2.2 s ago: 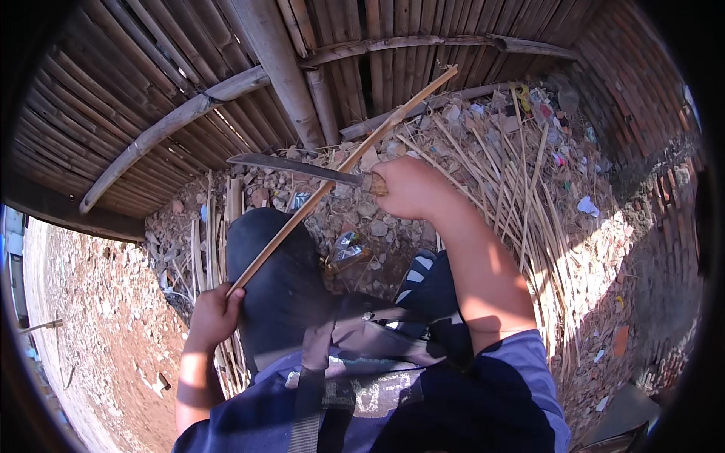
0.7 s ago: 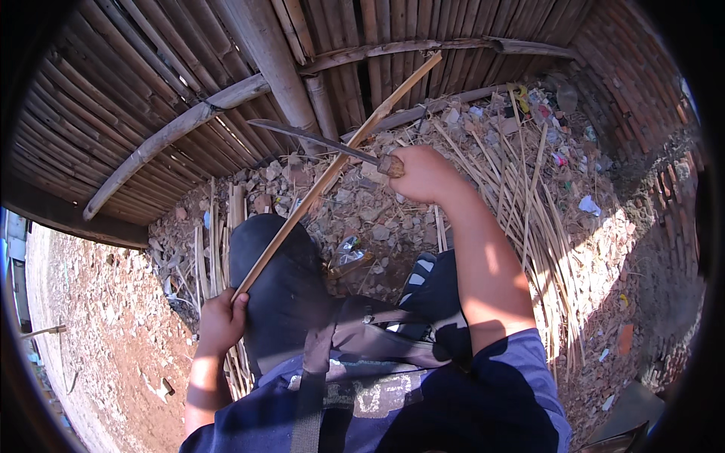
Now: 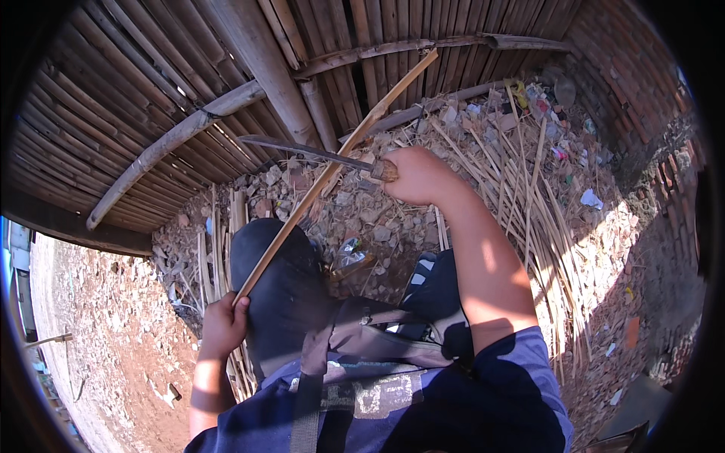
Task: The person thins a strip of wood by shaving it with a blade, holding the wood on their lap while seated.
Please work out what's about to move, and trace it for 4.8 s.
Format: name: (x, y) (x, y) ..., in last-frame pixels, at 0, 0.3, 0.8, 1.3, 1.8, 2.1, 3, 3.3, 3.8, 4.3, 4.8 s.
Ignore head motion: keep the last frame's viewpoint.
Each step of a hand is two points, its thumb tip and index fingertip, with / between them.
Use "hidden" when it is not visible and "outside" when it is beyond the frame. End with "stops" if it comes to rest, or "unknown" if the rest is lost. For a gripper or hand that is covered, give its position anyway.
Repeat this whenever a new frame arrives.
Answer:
machete with wooden handle: (321, 153) (316, 159) (319, 161) (317, 157) (333, 143) (308, 189) (325, 144) (303, 179) (296, 189) (313, 149) (319, 148)
right hand: (386, 187)/(388, 172) (379, 190)/(382, 177) (381, 191)/(383, 175) (378, 192)/(382, 176) (394, 183)/(395, 167) (383, 198)/(383, 181) (388, 186)/(391, 171) (378, 201)/(374, 181) (373, 207)/(368, 190) (378, 191)/(381, 176) (381, 188)/(384, 172)

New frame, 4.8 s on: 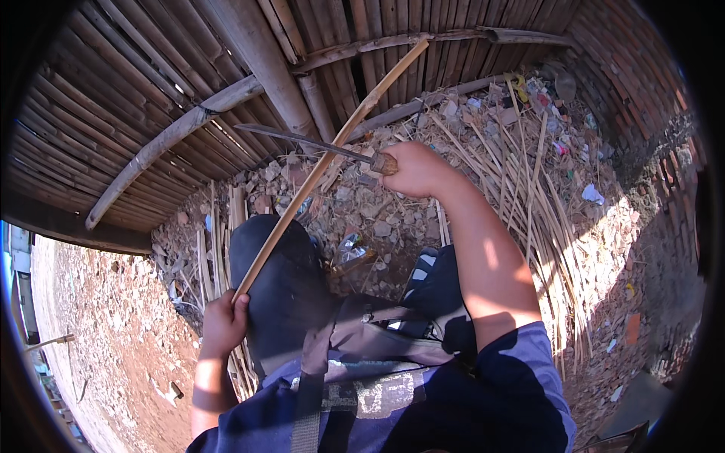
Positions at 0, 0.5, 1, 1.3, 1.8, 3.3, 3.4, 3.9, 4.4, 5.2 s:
long bamboo strip: (322, 165) (321, 167) (319, 168) (324, 176) (325, 175) (323, 169) (322, 172) (331, 179) stops
machete with wooden handle: (318, 144) (303, 170) (305, 165) (357, 119) (349, 111) (321, 143) (325, 136) (345, 120) (317, 154) (336, 126)
right hand: (382, 183)/(384, 167) (375, 192)/(375, 176) (383, 188)/(377, 170) (408, 172)/(406, 160) (396, 170)/(399, 160) (380, 187)/(382, 173) (384, 181)/(388, 169) (389, 173)/(390, 164) (379, 191)/(379, 175) (395, 171)/(394, 158)

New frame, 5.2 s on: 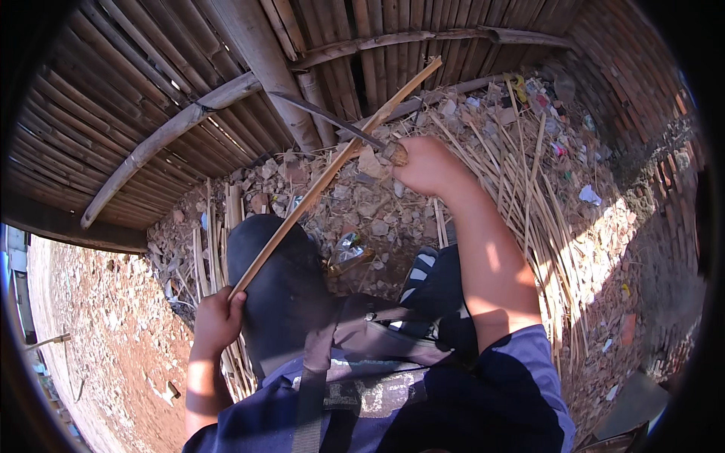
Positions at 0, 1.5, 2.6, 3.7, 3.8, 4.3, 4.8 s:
machete with wooden handle: (339, 123) (303, 162) (317, 149) (312, 143) (312, 143) (308, 140) (306, 151)
right hand: (398, 170)/(397, 157) (375, 190)/(379, 174) (380, 183)/(383, 166) (375, 185)/(378, 169) (374, 185)/(377, 169) (371, 184)/(376, 169) (369, 189)/(371, 167)

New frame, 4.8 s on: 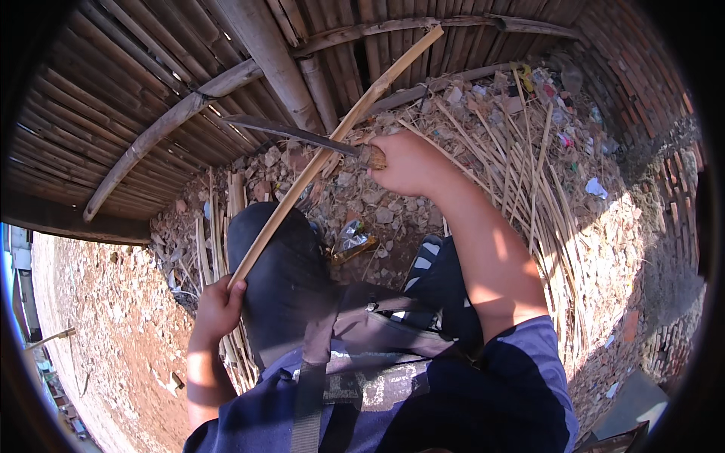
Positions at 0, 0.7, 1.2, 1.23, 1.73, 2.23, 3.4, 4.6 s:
machete with wooden handle: (307, 137) (318, 126) (299, 152) (304, 141) (297, 151) (306, 139) (305, 142) (309, 137)
right hand: (372, 175)/(373, 153) (385, 166)/(385, 154) (376, 176)/(377, 161) (380, 171)/(380, 156) (371, 177)/(371, 162) (376, 172)/(379, 159) (378, 172)/(375, 151) (381, 171)/(387, 155)

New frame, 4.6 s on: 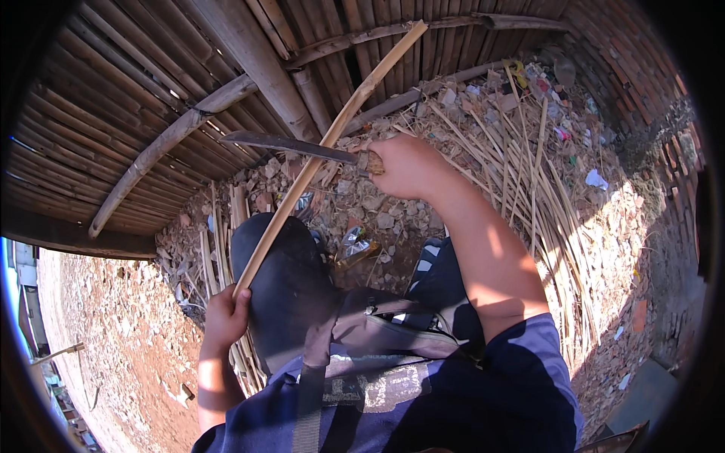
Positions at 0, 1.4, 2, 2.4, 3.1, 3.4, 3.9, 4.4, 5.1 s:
machete with wooden handle: (305, 147) (336, 116) (336, 112) (290, 172) (318, 119) (282, 182) (309, 134) (345, 109) (309, 148)
right hand: (377, 177)/(382, 161) (393, 163)/(392, 151) (390, 158)/(392, 146) (369, 186)/(367, 171) (382, 165)/(381, 153) (364, 192)/(357, 177) (376, 173)/(375, 157) (392, 159)/(396, 147) (378, 177)/(378, 160)

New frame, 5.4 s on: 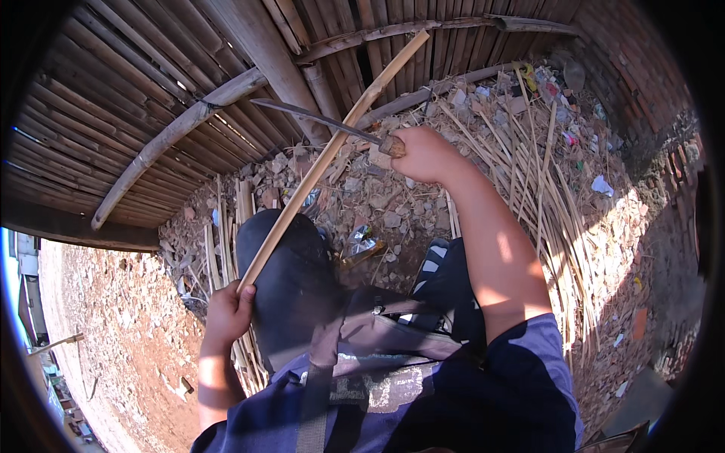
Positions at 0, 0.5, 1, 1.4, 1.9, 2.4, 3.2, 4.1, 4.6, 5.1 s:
long bamboo strip: (325, 157) (329, 163) (327, 158) (332, 164) (334, 171) (331, 169) (333, 169) (326, 163) (326, 178) (332, 174)
machete with wooden handle: (330, 122) (319, 142) (319, 129) (294, 185) (299, 175) (299, 169) (360, 93) (298, 194) (298, 210) (295, 188)
left hand: (253, 285)/(246, 295) (251, 286)/(241, 299) (251, 285)/(241, 297) (249, 287)/(240, 299) (250, 286)/(240, 297) (249, 286)/(239, 297) (251, 282)/(239, 293) (252, 288)/(238, 297) (254, 298)/(240, 309) (257, 295)/(243, 305)
right hand: (389, 169)/(390, 150) (383, 178)/(384, 164) (386, 172)/(386, 162) (374, 189)/(375, 175) (378, 186)/(380, 170) (378, 187)/(379, 175) (394, 151)/(401, 142) (378, 196)/(374, 183) (375, 210)/(371, 193) (374, 193)/(373, 181)

